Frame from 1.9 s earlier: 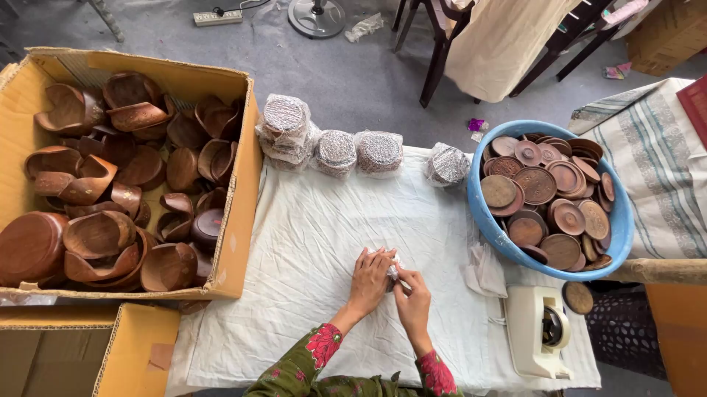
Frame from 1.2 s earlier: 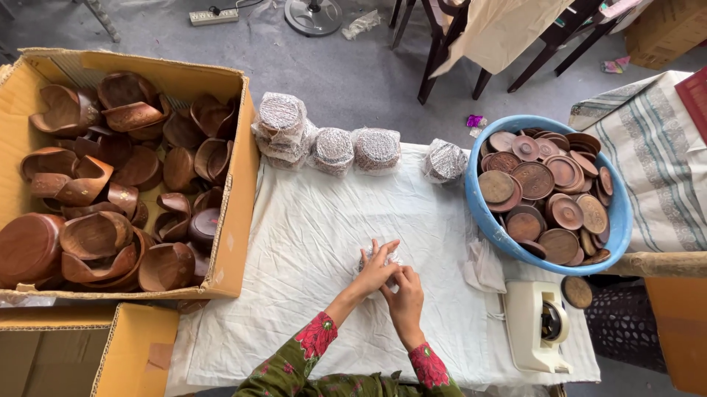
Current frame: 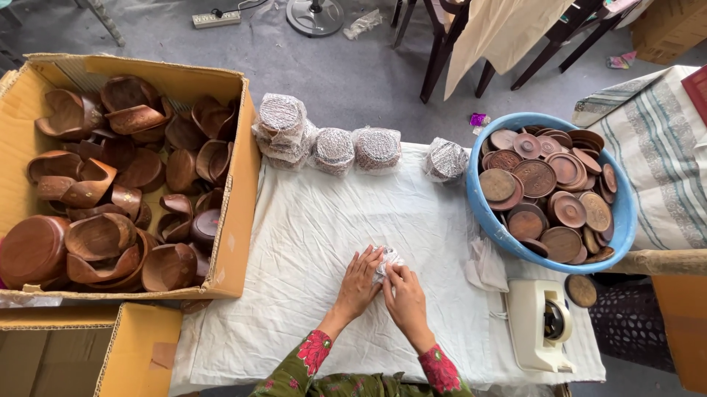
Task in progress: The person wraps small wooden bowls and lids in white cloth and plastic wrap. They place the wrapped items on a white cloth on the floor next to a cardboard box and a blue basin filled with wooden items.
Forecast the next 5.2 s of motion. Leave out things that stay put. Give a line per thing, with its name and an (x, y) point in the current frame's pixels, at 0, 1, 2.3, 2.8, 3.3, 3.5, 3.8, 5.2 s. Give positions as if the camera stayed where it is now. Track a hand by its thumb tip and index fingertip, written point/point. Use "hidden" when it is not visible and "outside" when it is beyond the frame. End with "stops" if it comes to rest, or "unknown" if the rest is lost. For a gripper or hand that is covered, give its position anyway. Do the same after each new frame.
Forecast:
bubble-wrapped wooden coaster set: (388, 264) (382, 266) (371, 270) (373, 268) (376, 268) (374, 267) (374, 267) (380, 270)
left hand: (381, 283)/(382, 255) (380, 272)/(360, 241) (374, 276)/(372, 271) (371, 287)/(380, 256) (370, 280)/(375, 263) (370, 278)/(375, 262) (376, 286)/(377, 260) (378, 291)/(381, 267)
right hand: (386, 280)/(386, 266) (388, 271)/(386, 269) (382, 280)/(376, 274) (380, 280)/(376, 275) (378, 287)/(373, 276) (377, 283)/(373, 274) (379, 278)/(377, 272) (525, 324)/(537, 322)

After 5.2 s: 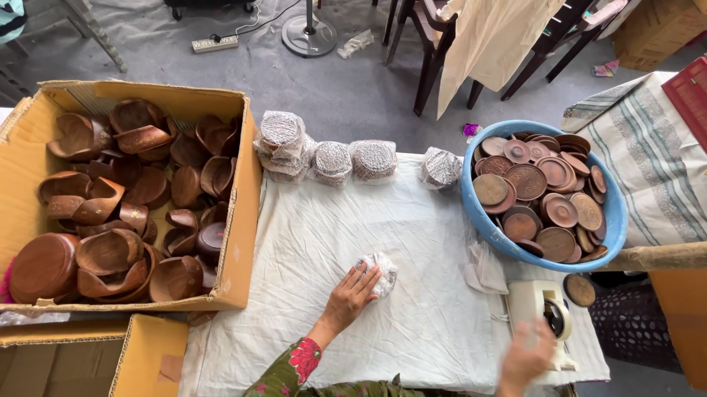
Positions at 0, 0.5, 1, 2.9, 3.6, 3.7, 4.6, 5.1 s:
right hand: (523, 321)/(534, 319) (553, 346)/(569, 355) (569, 339)/(564, 349) unknown

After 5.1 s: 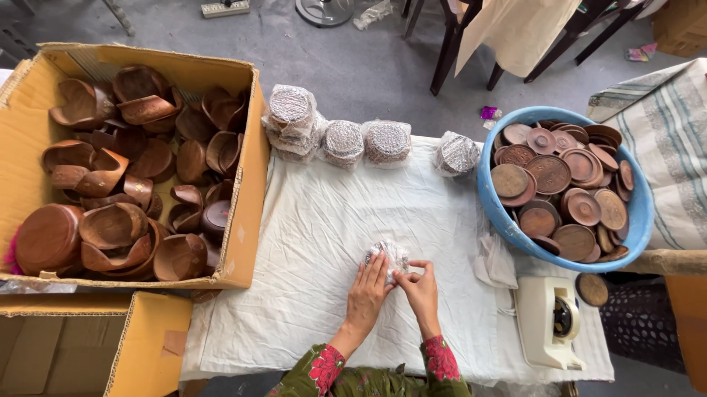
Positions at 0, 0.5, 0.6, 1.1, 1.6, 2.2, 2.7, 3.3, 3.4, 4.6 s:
right hand: (395, 270)/(406, 266) (396, 271)/(410, 274) (401, 274)/(409, 272) (395, 272)/(410, 270) (560, 337)/(565, 343) (571, 346)/(571, 358) (594, 348)/(598, 353) (589, 356)/(586, 363) (590, 356)/(587, 365) (563, 371)/(555, 373)

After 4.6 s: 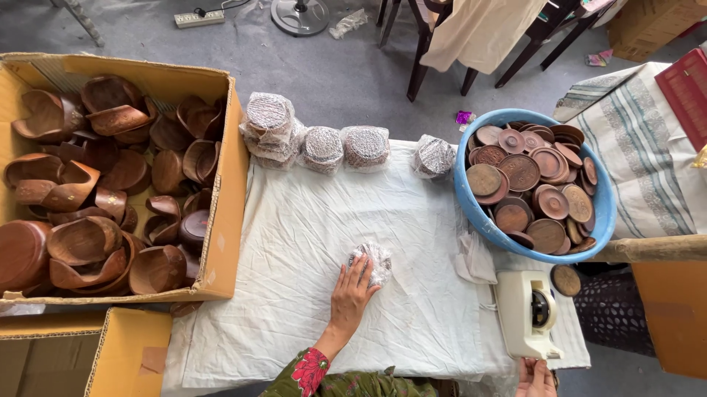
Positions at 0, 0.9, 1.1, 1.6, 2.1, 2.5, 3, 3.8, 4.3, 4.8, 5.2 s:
bubble-wrapped wooden coaster set: (371, 265) (368, 264) (367, 262) (365, 260) (364, 260) (366, 260) (368, 258) (369, 260) (372, 263) (379, 281) (359, 275)
left hand: (379, 287)/(369, 259) (378, 286)/(368, 259) (377, 287)/(367, 259) (378, 286)/(368, 258) (379, 285)/(354, 254) (379, 285)/(355, 254) (377, 283)/(369, 259) (378, 284)/(368, 261) (374, 293)/(370, 262) (364, 270)/(362, 277) (344, 259)/(335, 278)
right hand: (544, 359)/(537, 361) (543, 362)/(535, 362) (541, 359)/(532, 356) (529, 360)/(523, 354) (407, 276)/(407, 278) (375, 265)/(379, 269) (374, 266)/(382, 267) (401, 262)/(400, 256) (401, 261)/(394, 254) (401, 252)/(388, 251) (354, 302)/(366, 253)

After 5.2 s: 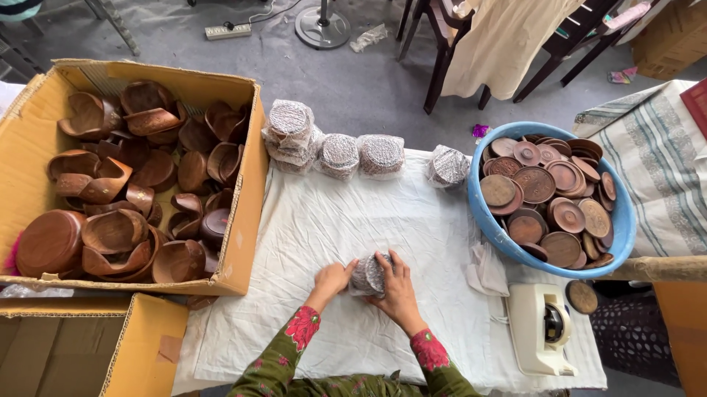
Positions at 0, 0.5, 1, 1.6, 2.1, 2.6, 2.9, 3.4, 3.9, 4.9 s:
bubble-wrapped wooden coaster set: (369, 276) (372, 273) (371, 274) (353, 247) (295, 175) (290, 172) (290, 172) (286, 177) stops
left hand: (356, 262)/(346, 280) (361, 264)/(352, 255) (356, 266)/(343, 256) (337, 241)/(337, 246) (279, 178)/(276, 181) (278, 205)/(267, 199) (288, 204)/(271, 197) (286, 207)/(270, 203) (358, 290)/(338, 263) (373, 314)/(367, 285)
right hand: (364, 302)/(377, 254) (363, 303)/(396, 252) (362, 297)/(393, 259) (352, 271)/(375, 236) (299, 203)/(309, 163) (301, 204)/(322, 169) (303, 201)/(314, 184) (306, 214)/(318, 183) (391, 288)/(414, 264) (408, 340)/(407, 309)

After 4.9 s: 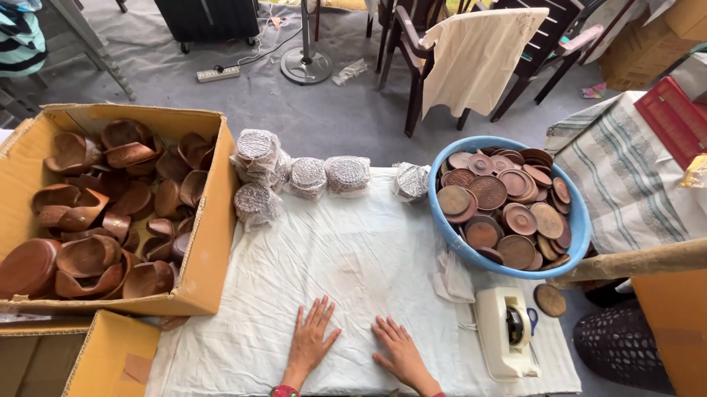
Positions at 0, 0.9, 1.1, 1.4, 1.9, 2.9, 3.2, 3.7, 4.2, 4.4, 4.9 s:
small white cloth: (453, 279) (453, 279) (453, 279) (453, 279) (453, 279) (444, 268) (362, 306) (364, 318) (371, 310) (372, 310) (384, 344)
left hand: (340, 330)/(332, 301) (338, 331)/(331, 303) (338, 331)/(331, 304) (337, 331)/(331, 303) (338, 329)/(332, 302) (337, 334)/(334, 320) (361, 311)/(365, 314) (362, 323)/(364, 315) (388, 328)/(374, 305) (375, 321)/(372, 307) (380, 337)/(379, 324)
right hand: (375, 355)/(374, 324) (478, 195)/(496, 181) (479, 199)/(493, 186) (463, 206)/(476, 189) (505, 224)/(524, 210) (446, 284)/(443, 273) (375, 316)/(371, 307) (370, 330)/(371, 315) (394, 310)/(394, 298) (398, 305)/(394, 294) (386, 326)/(386, 315)

